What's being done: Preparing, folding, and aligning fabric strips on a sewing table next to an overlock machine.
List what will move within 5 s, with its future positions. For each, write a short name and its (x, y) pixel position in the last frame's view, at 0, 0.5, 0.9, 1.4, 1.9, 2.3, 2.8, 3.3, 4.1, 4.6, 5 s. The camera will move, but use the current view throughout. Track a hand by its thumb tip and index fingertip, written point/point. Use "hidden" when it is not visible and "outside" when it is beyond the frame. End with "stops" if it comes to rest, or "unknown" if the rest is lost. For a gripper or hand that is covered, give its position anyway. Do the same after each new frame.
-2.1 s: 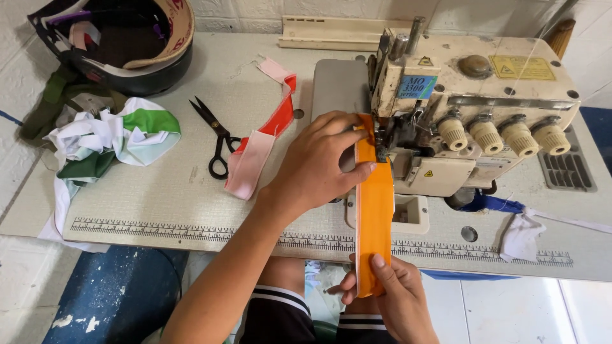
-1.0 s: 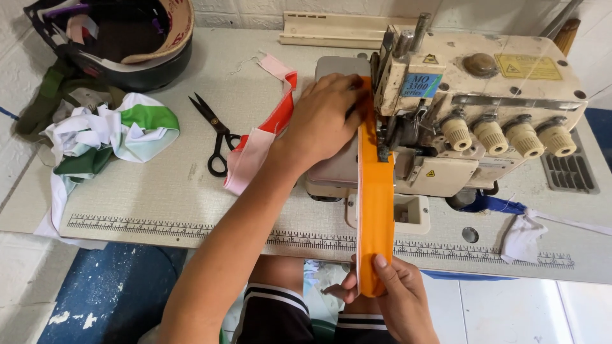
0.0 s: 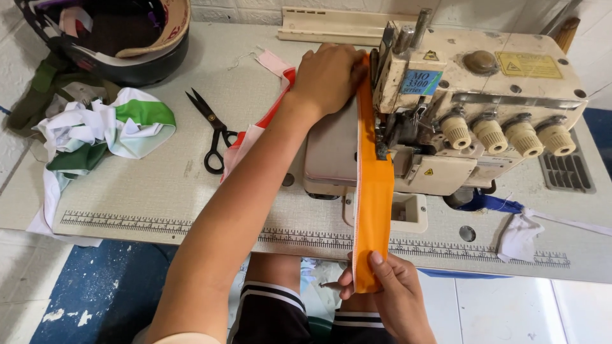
orange fabric strip with white edging: (374, 180) (375, 180) (377, 178) (376, 179) (377, 196) (376, 196) (374, 195) (376, 190) stops
left hand: (363, 64)/(359, 74) (366, 52)/(357, 70) (362, 43)/(352, 59) (368, 28)/(362, 30) (368, 82)/(374, 67) (369, 84)/(372, 62) (368, 76)/(371, 59) (367, 61)/(369, 59) (359, 38)/(353, 49) (353, 39)/(360, 45) (362, 90)/(365, 83)
right hand: (374, 254)/(351, 275) (375, 252)/(351, 271) (375, 255)/(352, 269) (374, 259)/(352, 274) (368, 298)/(343, 306) (368, 306)/(347, 323) (366, 297)/(342, 320) (373, 288)/(349, 308) (382, 280)/(362, 290) (381, 276)/(362, 285) (384, 285)/(366, 294)

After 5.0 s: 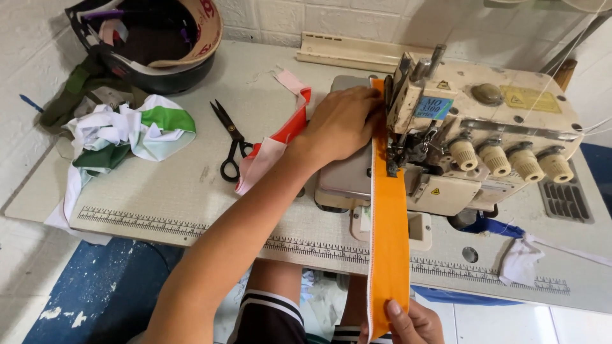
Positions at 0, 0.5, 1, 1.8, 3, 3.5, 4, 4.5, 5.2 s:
orange fabric strip with white edging: (389, 208) (390, 211) (391, 203) (390, 193) (390, 193) (388, 186) (386, 178) (383, 173) (383, 179)
left hand: (377, 114)/(379, 108) (385, 117)/(385, 100) (382, 102)/(382, 89) (381, 77)/(364, 86) (386, 124)/(388, 104) (380, 109)/(382, 86) (379, 95)/(382, 80) (377, 83)/(378, 92) (380, 179)/(385, 134)
right hand: (389, 299)/(371, 308) (386, 301)/(364, 319) (385, 289)/(376, 306) (387, 254)/(378, 272) (393, 268)/(378, 269) (391, 250)/(376, 253) (393, 228)/(380, 233) (394, 212)/(379, 220) (399, 216)/(388, 226)

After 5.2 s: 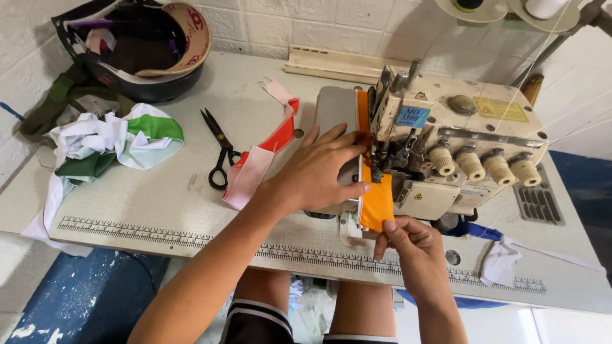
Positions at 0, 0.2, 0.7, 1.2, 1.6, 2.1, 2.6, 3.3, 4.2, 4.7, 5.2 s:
orange fabric strip with white edging: (373, 186) (372, 184) (371, 177) (368, 158) (365, 139) (360, 124) (357, 117) (336, 125) (341, 199) (341, 200) (389, 244)
left hand: (371, 186)/(374, 143) (372, 186)/(375, 143) (375, 193)/(374, 144) (376, 179)/(362, 136) (373, 164)/(365, 122) (364, 149)/(355, 111) (363, 131)/(351, 94) (334, 174)/(343, 153) (339, 292)/(348, 286) (332, 273)/(339, 273) (245, 211)/(254, 206)
right hand: (389, 222)/(378, 232) (390, 220)/(378, 229) (389, 217)/(379, 227) (391, 199)/(383, 216) (398, 221)/(392, 239) (396, 235)/(388, 251) (400, 241)/(392, 259) (400, 240)/(392, 254) (425, 202)/(418, 208) (434, 208)/(425, 211) (595, 263)/(590, 265)

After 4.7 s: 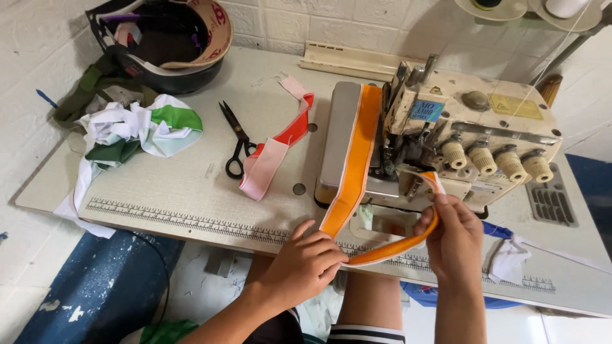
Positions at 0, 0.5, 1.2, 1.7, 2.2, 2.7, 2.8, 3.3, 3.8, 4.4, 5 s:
orange fabric strip with white edging: (350, 191) (395, 236) (342, 240) (316, 229) (318, 225) (301, 228) (300, 230) (303, 228) (309, 232) (295, 230) (332, 230)
left hand: (340, 261)/(346, 261) (258, 199)/(266, 194) (158, 205)/(174, 204) (153, 208)/(180, 197) (296, 281)/(304, 226) (151, 228)/(138, 194) (135, 225)/(121, 193) (124, 215)/(81, 189) (127, 200)/(122, 195) (120, 191)/(118, 191) (127, 196)/(123, 193)
right hand: (441, 201)/(432, 204) (603, 261)/(598, 263) (480, 241)/(491, 250) (451, 245)/(457, 231) (321, 282)/(334, 233) (398, 298)/(419, 248) (412, 296)/(434, 249) (458, 274)/(467, 247) (470, 266)/(481, 252) (481, 256)/(495, 244) (550, 264)/(552, 262)

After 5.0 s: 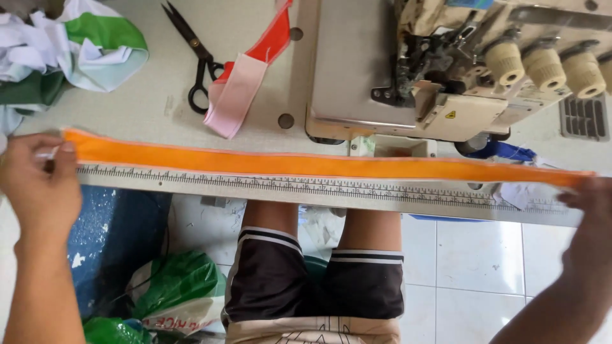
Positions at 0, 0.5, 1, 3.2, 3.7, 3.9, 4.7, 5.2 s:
orange fabric strip with white edging: (325, 166) (295, 165) (321, 166) (387, 166) (375, 177) (376, 186) (356, 217) (379, 247)
left hand: (64, 143)/(56, 141) (126, 146)/(122, 136) (275, 166)/(276, 152) (209, 142)/(218, 147) (189, 153)/(195, 154) (195, 155)/(201, 153) (357, 253)/(352, 271) (363, 265)/(349, 278)
right hand: (572, 184)/(574, 182) (440, 158)/(461, 146) (444, 179)/(450, 163) unknown

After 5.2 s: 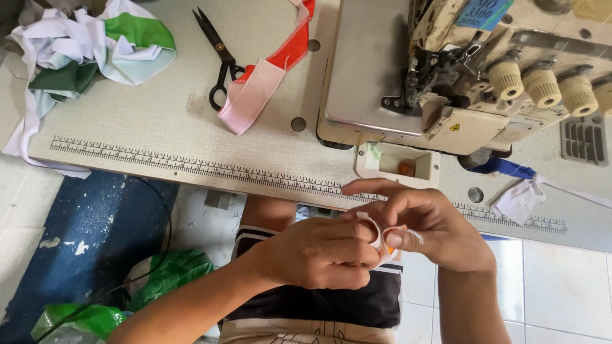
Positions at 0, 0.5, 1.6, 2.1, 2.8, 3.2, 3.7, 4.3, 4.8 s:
orange fabric strip with white edging: (387, 244) (386, 219) (385, 174) (368, 158) (335, 138) (291, 132) (300, 131) (395, 121) (401, 117)
left hand: (371, 260)/(356, 272) (369, 255)/(362, 240) (263, 204)/(276, 184) (244, 151)/(244, 153) (283, 101)/(288, 83) (433, 124)/(429, 118) (432, 126)/(427, 122) (405, 110)/(403, 104) (408, 101)/(399, 97)
right hand: (388, 237)/(392, 237) (388, 217)/(401, 204) (518, 144)/(539, 140) (499, 161)/(513, 157) (421, 118)/(433, 120) (438, 123)/(448, 117) (432, 129)/(447, 117) (432, 119)/(445, 114) (439, 103)/(440, 106)

